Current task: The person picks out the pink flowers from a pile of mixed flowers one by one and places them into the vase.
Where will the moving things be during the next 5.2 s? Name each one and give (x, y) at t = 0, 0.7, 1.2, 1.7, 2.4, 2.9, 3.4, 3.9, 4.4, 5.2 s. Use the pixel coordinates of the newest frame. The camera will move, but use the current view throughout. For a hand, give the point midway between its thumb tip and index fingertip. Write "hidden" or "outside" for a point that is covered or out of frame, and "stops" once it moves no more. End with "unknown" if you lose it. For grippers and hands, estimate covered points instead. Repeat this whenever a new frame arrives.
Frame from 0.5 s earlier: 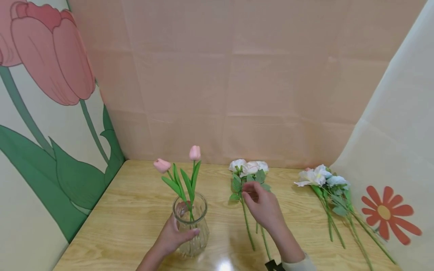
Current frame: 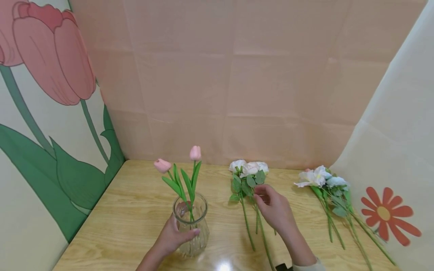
right hand: (266, 192) (280, 195) (290, 196) (302, 199) (322, 204) (332, 205) (342, 207) (351, 208) (359, 215) (360, 220)

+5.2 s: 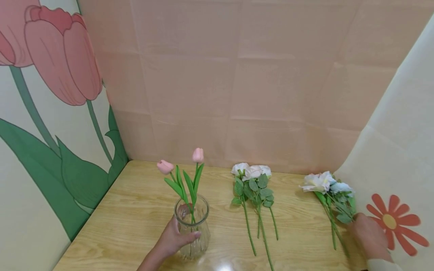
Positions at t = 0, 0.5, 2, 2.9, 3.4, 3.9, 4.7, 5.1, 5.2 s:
white flower with thin bare stem: (319, 183) (320, 184) (303, 198) (302, 184) (301, 177) (289, 180) (284, 180) stops
right hand: (365, 228) (364, 229) (353, 228) unknown

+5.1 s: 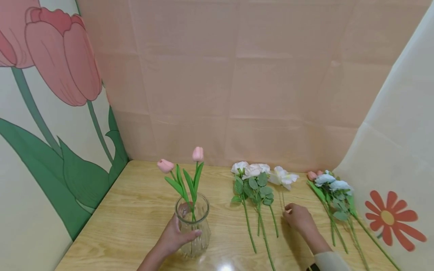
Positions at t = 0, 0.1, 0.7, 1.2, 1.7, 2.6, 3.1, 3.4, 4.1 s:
right hand: (296, 210) (295, 211) (294, 211) (296, 212) (301, 212) (319, 215) (332, 217) unknown

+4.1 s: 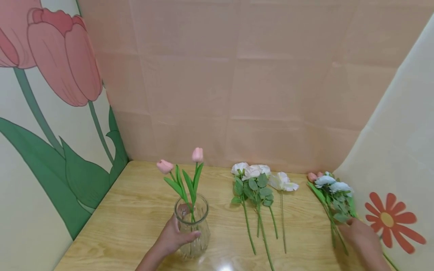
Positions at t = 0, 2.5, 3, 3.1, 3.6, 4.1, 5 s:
light blue flower sprig with leaves: (339, 199) (341, 198) (341, 194) (341, 193) (333, 187) (320, 182) (296, 180)
right hand: (357, 229) (368, 240) unknown

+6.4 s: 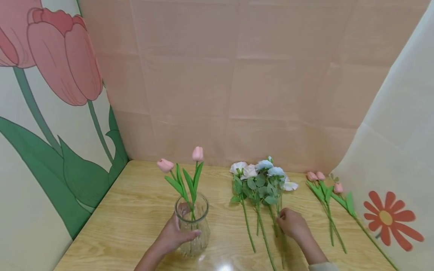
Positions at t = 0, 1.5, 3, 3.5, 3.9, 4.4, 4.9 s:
right hand: (289, 218) (309, 213) unknown

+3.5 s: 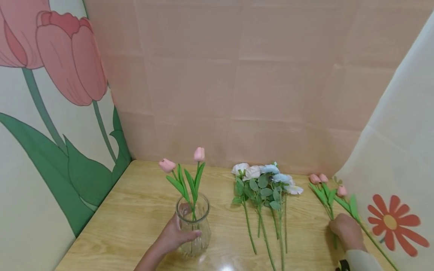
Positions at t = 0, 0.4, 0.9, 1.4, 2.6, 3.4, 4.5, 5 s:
pink tulip with green leaves: (323, 199) (324, 199) (324, 198) (325, 197) (328, 192) (323, 181) (304, 170) (289, 163)

